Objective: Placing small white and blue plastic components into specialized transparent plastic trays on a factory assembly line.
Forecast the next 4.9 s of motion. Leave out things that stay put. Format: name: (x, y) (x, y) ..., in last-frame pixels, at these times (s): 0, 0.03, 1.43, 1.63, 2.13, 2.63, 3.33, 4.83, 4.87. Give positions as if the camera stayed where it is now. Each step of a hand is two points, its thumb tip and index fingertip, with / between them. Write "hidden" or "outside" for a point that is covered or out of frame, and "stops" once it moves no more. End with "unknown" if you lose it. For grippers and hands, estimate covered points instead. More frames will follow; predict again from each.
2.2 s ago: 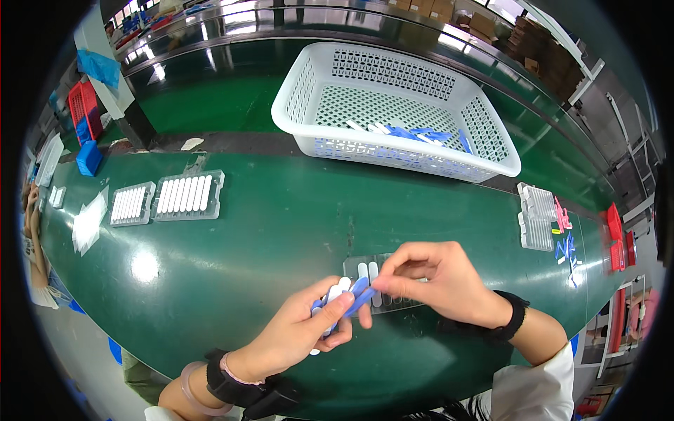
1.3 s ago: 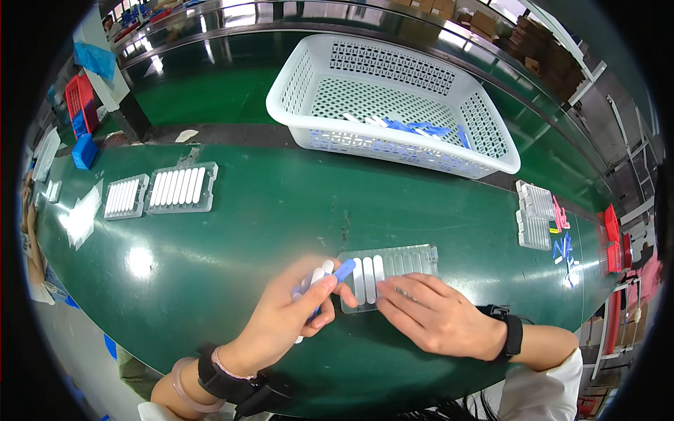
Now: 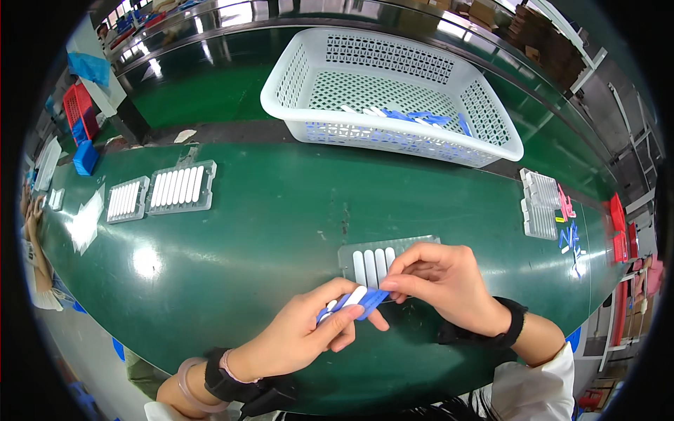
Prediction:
bunch of blue and white strips: (353, 303) (353, 302) (327, 303) (333, 290) (323, 302) (343, 306) (328, 319) (338, 287) (340, 287)
white and blue plastic strip: (373, 301) (376, 293) (403, 271) (403, 271) (403, 271) (403, 271) (403, 271) hidden hidden
white and blue plastic strip: hidden hidden (415, 239) (411, 256) (414, 271) (414, 271) (414, 271) hidden hidden
white and blue plastic strip: hidden hidden hidden (354, 282) (406, 244) (425, 271) (422, 273) hidden hidden
white and blue plastic strip: hidden hidden hidden hidden hidden (362, 300) (434, 247) hidden hidden
left hand: (358, 308)/(369, 301) (358, 308)/(369, 301) (342, 280)/(362, 286) (349, 286)/(364, 287) (352, 294)/(372, 288) (360, 307)/(377, 305) (353, 302)/(374, 299) (352, 279)/(371, 279) (351, 278)/(369, 276)
right hand: (392, 282)/(387, 272) (391, 283)/(385, 273) (416, 234)/(420, 225) (411, 254)/(414, 231) (424, 252)/(419, 242) (436, 308)/(428, 290) (437, 257)/(436, 236) (273, 213)/(251, 150) (287, 218)/(265, 156)

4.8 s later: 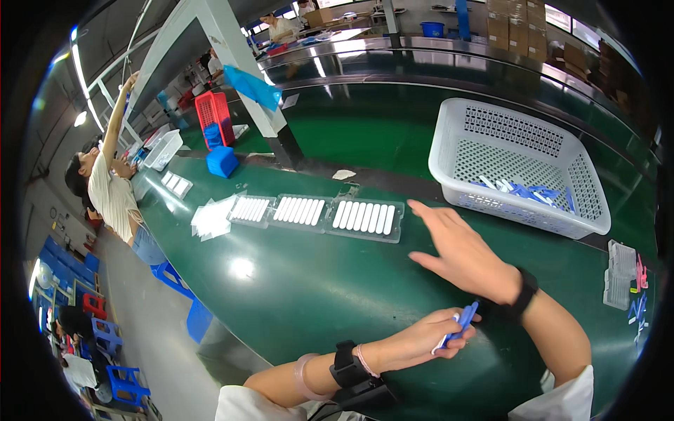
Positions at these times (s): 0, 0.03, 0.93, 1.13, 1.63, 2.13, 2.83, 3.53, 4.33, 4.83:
clear slotted plastic tray: (617, 292) (617, 292) (617, 292) (617, 292) (577, 319) (522, 325) stops
bunch of blue and white strips: (457, 325) (458, 325) (436, 285) (430, 284) (445, 298) (475, 329) (449, 334) (448, 340) (454, 351) (448, 353)
white and blue plastic strip: hidden hidden hidden hidden hidden (481, 327) (503, 321) (487, 316) stops
white and blue plastic strip: hidden hidden hidden hidden hidden hidden (457, 330) (510, 322) (494, 317) (494, 317)
white and blue plastic strip: hidden hidden hidden hidden hidden hidden hidden (457, 334) (517, 327) (501, 319)
white and blue plastic strip: hidden hidden hidden hidden hidden hidden hidden hidden (465, 349) (530, 312)
left hand: (471, 320)/(483, 323) (470, 319)/(482, 320) (440, 285)/(447, 278) (434, 286)/(442, 274) (453, 294)/(452, 293) (472, 335)/(479, 327) (454, 336)/(465, 334) (454, 341)/(465, 334) (461, 354)/(476, 342) (458, 353)/(470, 353)
right hand: (424, 256)/(418, 204) (436, 263)/(431, 211) (501, 301)/(502, 294) (560, 281)/(561, 278) (567, 352)/(567, 329) (499, 338)/(493, 319) (511, 353)/(507, 337) (512, 357)/(509, 335) (523, 359)/(517, 336) (533, 309)/(538, 301)

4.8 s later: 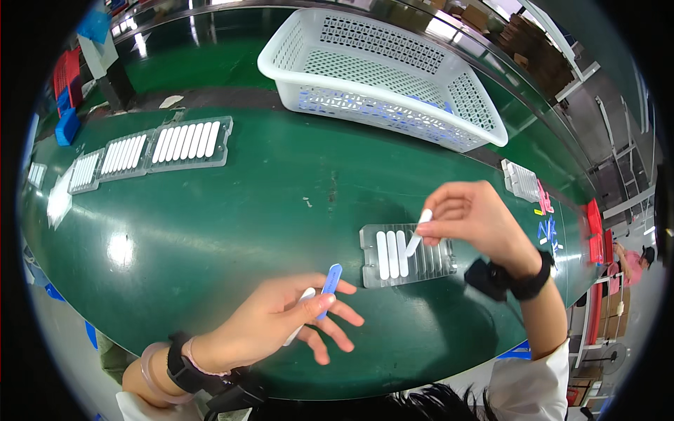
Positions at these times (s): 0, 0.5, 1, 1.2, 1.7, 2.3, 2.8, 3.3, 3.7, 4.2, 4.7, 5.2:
clear slotted plastic tray: (408, 254) (408, 254) (411, 261) (407, 258) (392, 248) stops
white perforated plastic basket: (383, 79) (383, 79) (383, 79) (383, 79) (383, 79) (383, 79) (383, 79) (383, 79) (394, 71) (398, 74) stops
bunch of blue and white strips: (319, 299) (339, 301) (312, 291) (314, 298) (330, 302) (339, 288) hidden hidden hidden hidden hidden hidden
bunch of blue and white strips: hidden hidden hidden hidden hidden hidden hidden hidden hidden (336, 73) (340, 50) (353, 77)
white and blue plastic strip: (418, 233) (391, 246) stops
white and blue plastic strip: (329, 288) (349, 295) (426, 256) (421, 255) (401, 247) stops
white and blue plastic strip: hidden hidden hidden hidden (333, 299) (410, 248) stops
white and blue plastic strip: hidden hidden hidden hidden hidden hidden (424, 223) (429, 251) stops
left hand: (331, 298)/(351, 293) (341, 315)/(363, 304) (315, 294)/(340, 273) (323, 294)/(349, 278) (339, 310)/(353, 270) (336, 295)/(354, 289) (356, 323)/(372, 331) (368, 201)/(379, 168) (339, 121)/(346, 88) (337, 79)/(338, 74) (336, 55)/(333, 54) (345, 67)/(354, 64)
right hand: (423, 227)/(426, 218) (370, 305)/(359, 284) (447, 287)/(438, 273) (444, 287)/(433, 272) (356, 298)/(355, 289) (423, 298)/(414, 276) (422, 223)/(426, 217) (457, 146)/(470, 113) (445, 181)/(445, 154) (444, 175)/(446, 143) (450, 169)/(460, 126) (448, 170)/(462, 121)

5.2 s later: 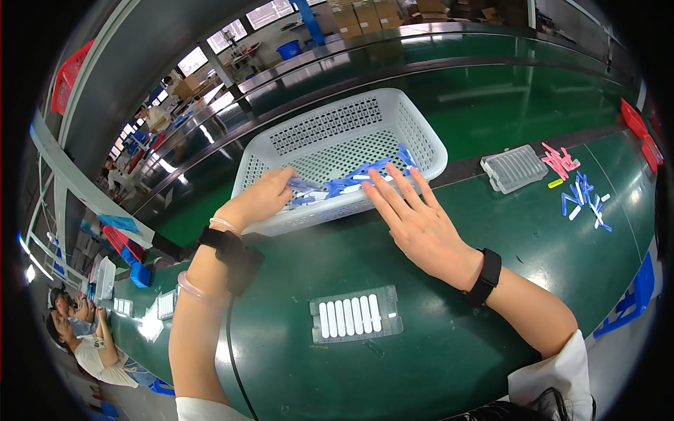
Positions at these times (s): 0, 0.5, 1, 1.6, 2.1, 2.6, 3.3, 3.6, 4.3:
clear slotted plastic tray: (355, 315) (355, 315) (355, 315) (355, 315) (349, 311) (264, 263) (255, 286) stops
clear slotted plastic tray: (514, 168) (514, 168) (514, 168) (514, 168) (514, 168) (514, 168) (514, 168) (507, 171) (347, 309)
white perforated plastic basket: (337, 160) (338, 160) (323, 171) stops
bunch of blue and white strips: (298, 187) (255, 143) (317, 318) (305, 338) (326, 352) (356, 370) (328, 364) (325, 354) (320, 337)
left hand: (286, 186)/(294, 177) (263, 142)/(272, 149) (316, 318)/(335, 312) (305, 332)/(316, 315) (327, 355)/(345, 330) (350, 371)/(376, 364) (332, 374)/(350, 365) (324, 358)/(340, 351) (317, 343)/(333, 332)
right hand: (398, 224)/(373, 182) (396, 224)/(374, 186) (340, 316)/(322, 295) (397, 291)/(381, 283) (410, 324)/(382, 268) (309, 270)/(293, 229) (437, 221)/(428, 204) (533, 187)/(512, 155) (345, 340)/(333, 309)

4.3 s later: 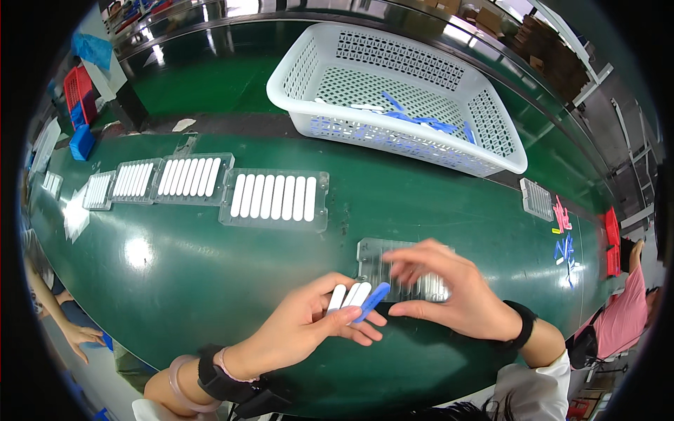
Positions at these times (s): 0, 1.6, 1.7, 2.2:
white and blue plastic strip: (372, 302) (369, 266) stops
left hand: (358, 308)/(372, 294) (356, 303)/(376, 291) (357, 305)/(376, 292) (364, 312)/(381, 304)
right hand: (397, 309)/(391, 266) (381, 311)/(378, 286) (379, 307)/(376, 281) (384, 298)/(373, 284)

